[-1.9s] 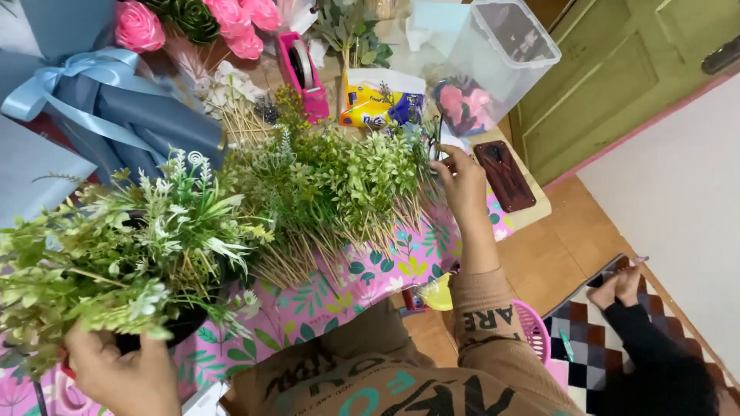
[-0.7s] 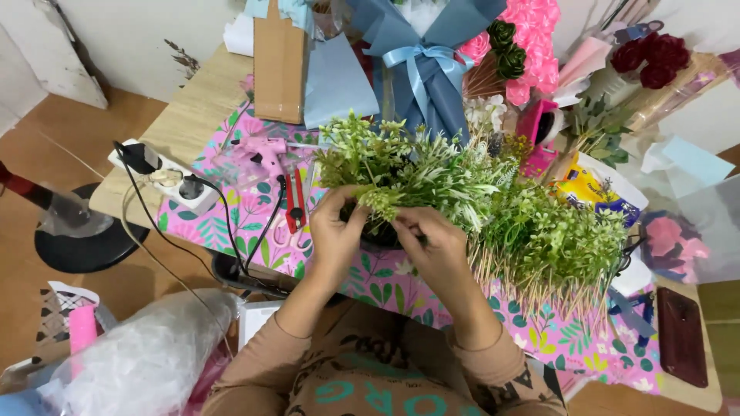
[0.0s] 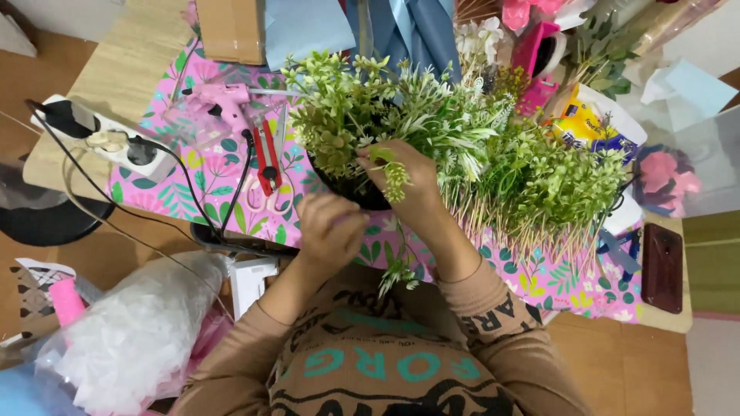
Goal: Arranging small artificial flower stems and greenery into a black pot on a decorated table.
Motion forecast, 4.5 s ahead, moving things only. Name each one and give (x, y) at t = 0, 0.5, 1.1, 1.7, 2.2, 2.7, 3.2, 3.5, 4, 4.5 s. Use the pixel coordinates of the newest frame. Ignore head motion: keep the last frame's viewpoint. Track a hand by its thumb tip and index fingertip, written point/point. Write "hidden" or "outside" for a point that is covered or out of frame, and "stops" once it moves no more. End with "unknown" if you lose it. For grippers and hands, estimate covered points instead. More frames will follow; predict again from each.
yellow-green bud cluster sprig: (393, 177) (402, 176) (532, 231) (616, 188) hidden hidden hidden hidden hidden hidden
small white flower sprig: (399, 273) (404, 296) (356, 183) (349, 182) (381, 178) (404, 224) (462, 248) (507, 228) (498, 196) hidden
left hand: (366, 217)/(366, 218) (399, 250)/(406, 252) (343, 183)/(342, 176) (334, 177)/(341, 170) (373, 183)/(363, 174) (435, 250)/(429, 236) (480, 276)/(484, 272) (497, 275)/(505, 269) (449, 260)/(459, 257) (409, 244)/(414, 237)
right hand: (353, 159)/(358, 150) (362, 160)/(363, 152) (462, 196)/(463, 199) (606, 227)/(614, 223) (628, 232)/(656, 226) (418, 273)/(413, 255) (471, 286)/(476, 280) (513, 288)/(519, 280) (475, 245)/(484, 236) (489, 253)/(507, 239)

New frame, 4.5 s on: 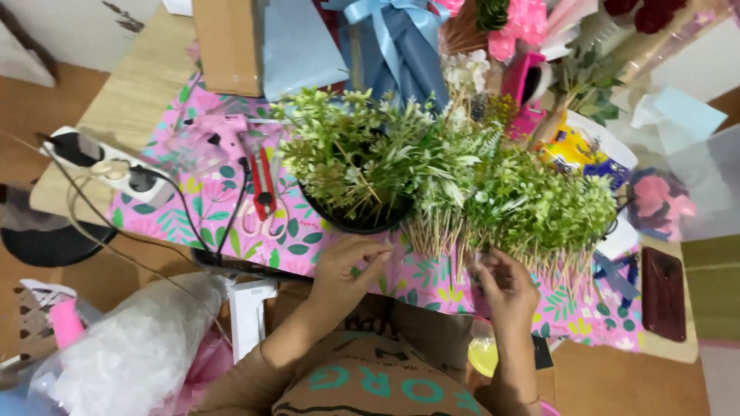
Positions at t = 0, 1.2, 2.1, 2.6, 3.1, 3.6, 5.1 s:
light green leafy sprig: hidden (336, 152) (510, 165) (529, 242) (568, 216) hidden hidden
left hand: (389, 254)/(394, 248) (340, 219)/(339, 218) (377, 245)/(376, 234) (500, 263)/(511, 242) (518, 274)/(531, 264) (473, 273)/(483, 264) (370, 220)/(363, 225)
right hand: (474, 266)/(491, 252) (358, 179)/(355, 157) (459, 221)/(458, 222) (492, 283)/(491, 283) (570, 263)/(569, 260) (569, 274)/(594, 254) (381, 223)/(367, 214)

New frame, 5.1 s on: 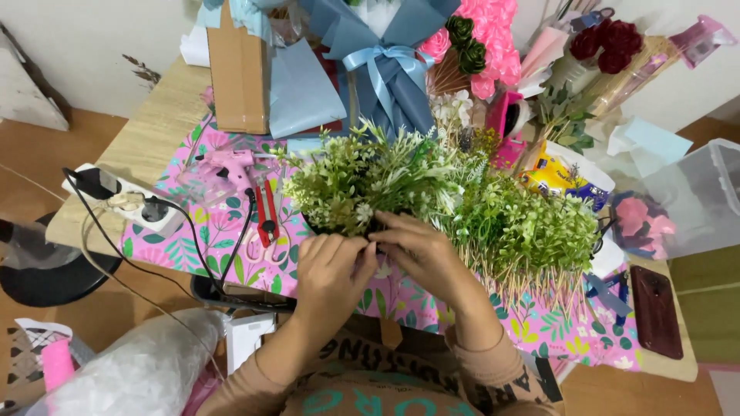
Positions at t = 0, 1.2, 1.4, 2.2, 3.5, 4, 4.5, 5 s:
white-tipped narrow leaf sprig: (363, 215) (369, 157) (390, 214) (457, 232) hidden hidden hidden hidden
white blossom sprig with pale leaves: hidden hidden hidden hidden hidden hidden (385, 187) (401, 195)
left hand: (374, 244)/(368, 250) (375, 155)/(383, 143) (404, 202)/(407, 191) (375, 241)/(379, 241) (361, 170)/(361, 131) (337, 135)/(342, 133) (321, 136)/(323, 127) (336, 137)/(332, 127)
right hand: (384, 247)/(371, 240) (408, 206)/(412, 185) (400, 216)/(399, 199) (456, 282)/(463, 276) (419, 242)/(419, 236) (399, 225)/(398, 219) (345, 193)/(348, 161) (362, 204)/(343, 190)

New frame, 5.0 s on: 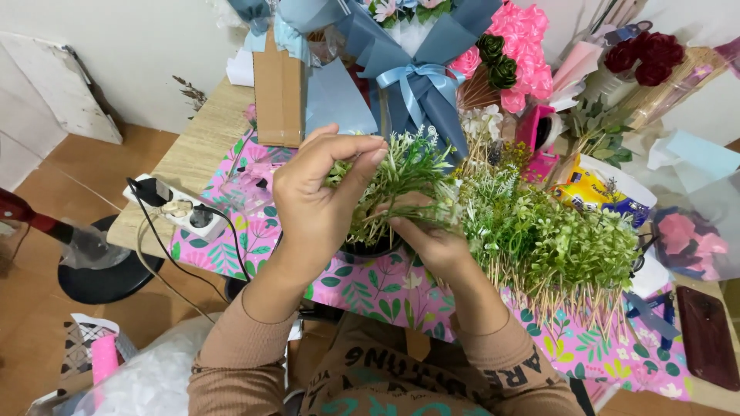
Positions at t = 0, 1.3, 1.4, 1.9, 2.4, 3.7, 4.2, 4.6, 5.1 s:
white blossom sprig with pale leaves: (437, 208) (480, 168) (478, 161) (421, 158) (320, 173) (465, 237) stops
green grassy sprig: (414, 183) (451, 155) (453, 154) (418, 175) (496, 208) hidden hidden hidden hidden
left hand: (382, 153)/(379, 144) (428, 217)/(428, 208) (427, 220)/(430, 210) (400, 202)/(401, 191) (362, 223)/(357, 207) (470, 293)/(470, 291) (450, 301)/(447, 305) (415, 286)/(417, 286) (374, 259)/(360, 267)
right hand: (399, 216)/(382, 203) (443, 214)/(456, 191) (444, 215)/(460, 189) (415, 248)/(422, 208) (496, 260)/(515, 234) (458, 306)/(456, 304) (443, 316)/(447, 310) (442, 301)/(446, 291) (467, 283)/(467, 277)

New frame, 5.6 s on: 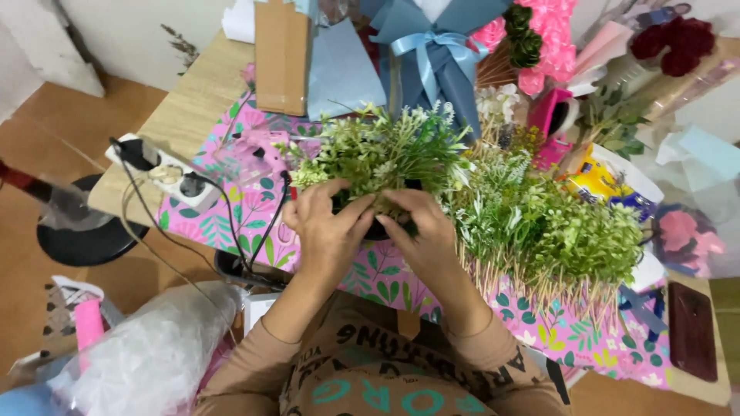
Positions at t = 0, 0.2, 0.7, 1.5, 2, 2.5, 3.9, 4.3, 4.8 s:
thin olive-green sprig: (376, 191) (364, 178) (393, 161) (337, 192) (443, 111) (701, 252) hidden hidden hidden
lime bud sprig with broad leaves: (310, 176) (310, 176) (310, 176) (310, 176) (310, 176) (310, 176) (310, 176) (310, 176) (292, 144)
left hand: (372, 205)/(370, 199) (373, 207)/(366, 191) (369, 206)/(363, 191) (358, 189)/(341, 186) (357, 202)/(339, 181) (353, 211)/(337, 194) (350, 209)/(328, 188) (366, 215)/(346, 200) (358, 202)/(341, 196)
right hand: (379, 215)/(384, 192) (382, 203)/(386, 189) (423, 173)/(434, 154) (363, 190)/(359, 175) (425, 183)/(425, 178) (651, 290)/(663, 287) (351, 208)/(364, 214) (371, 194)/(377, 174) (374, 193)/(382, 150)

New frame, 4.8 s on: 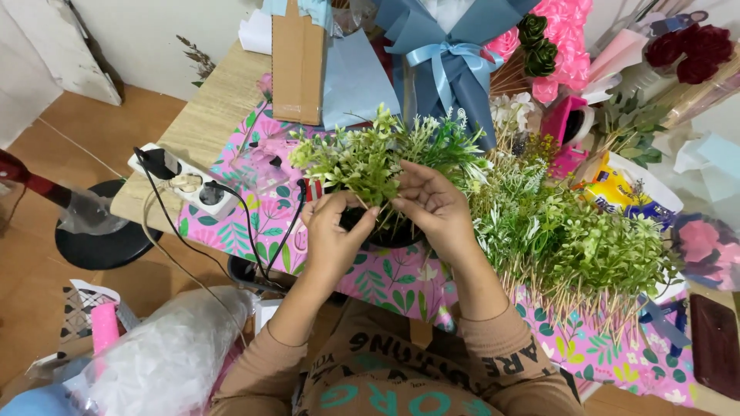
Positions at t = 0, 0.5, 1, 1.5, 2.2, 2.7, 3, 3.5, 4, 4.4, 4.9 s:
small dark green sprig: (391, 179) (457, 164) (448, 239) hidden hidden hidden hidden hidden hidden hidden hidden
tall pale-tipped leafy sprig: hidden hidden (380, 145) (388, 154) (382, 155) (494, 155) (603, 199) (612, 245) hidden hidden hidden
lime bud sprig with broad leaves: (318, 156) (311, 164) (312, 170) (329, 161) (324, 158) (362, 135) (364, 148) (475, 202) (534, 242) (540, 253) (527, 244)
left hand: (380, 212)/(362, 205) (374, 209)/(356, 205) (382, 209)/(364, 209) (387, 219)/(375, 216) (381, 211)/(377, 202) (368, 200)/(371, 190) (379, 208)/(378, 198) (472, 274)/(474, 263) (500, 301)/(509, 292) (476, 298)/(483, 286) (402, 263)/(398, 262)
right hand: (396, 204)/(405, 161) (473, 181)/(486, 160) (438, 273)/(446, 268) (433, 281)/(439, 270) (393, 215)/(391, 207) (484, 213)/(485, 207) (584, 253)/(586, 247) (579, 284)/(591, 274) (500, 292)/(506, 277) (503, 293)/(503, 289) (522, 283)/(524, 275)

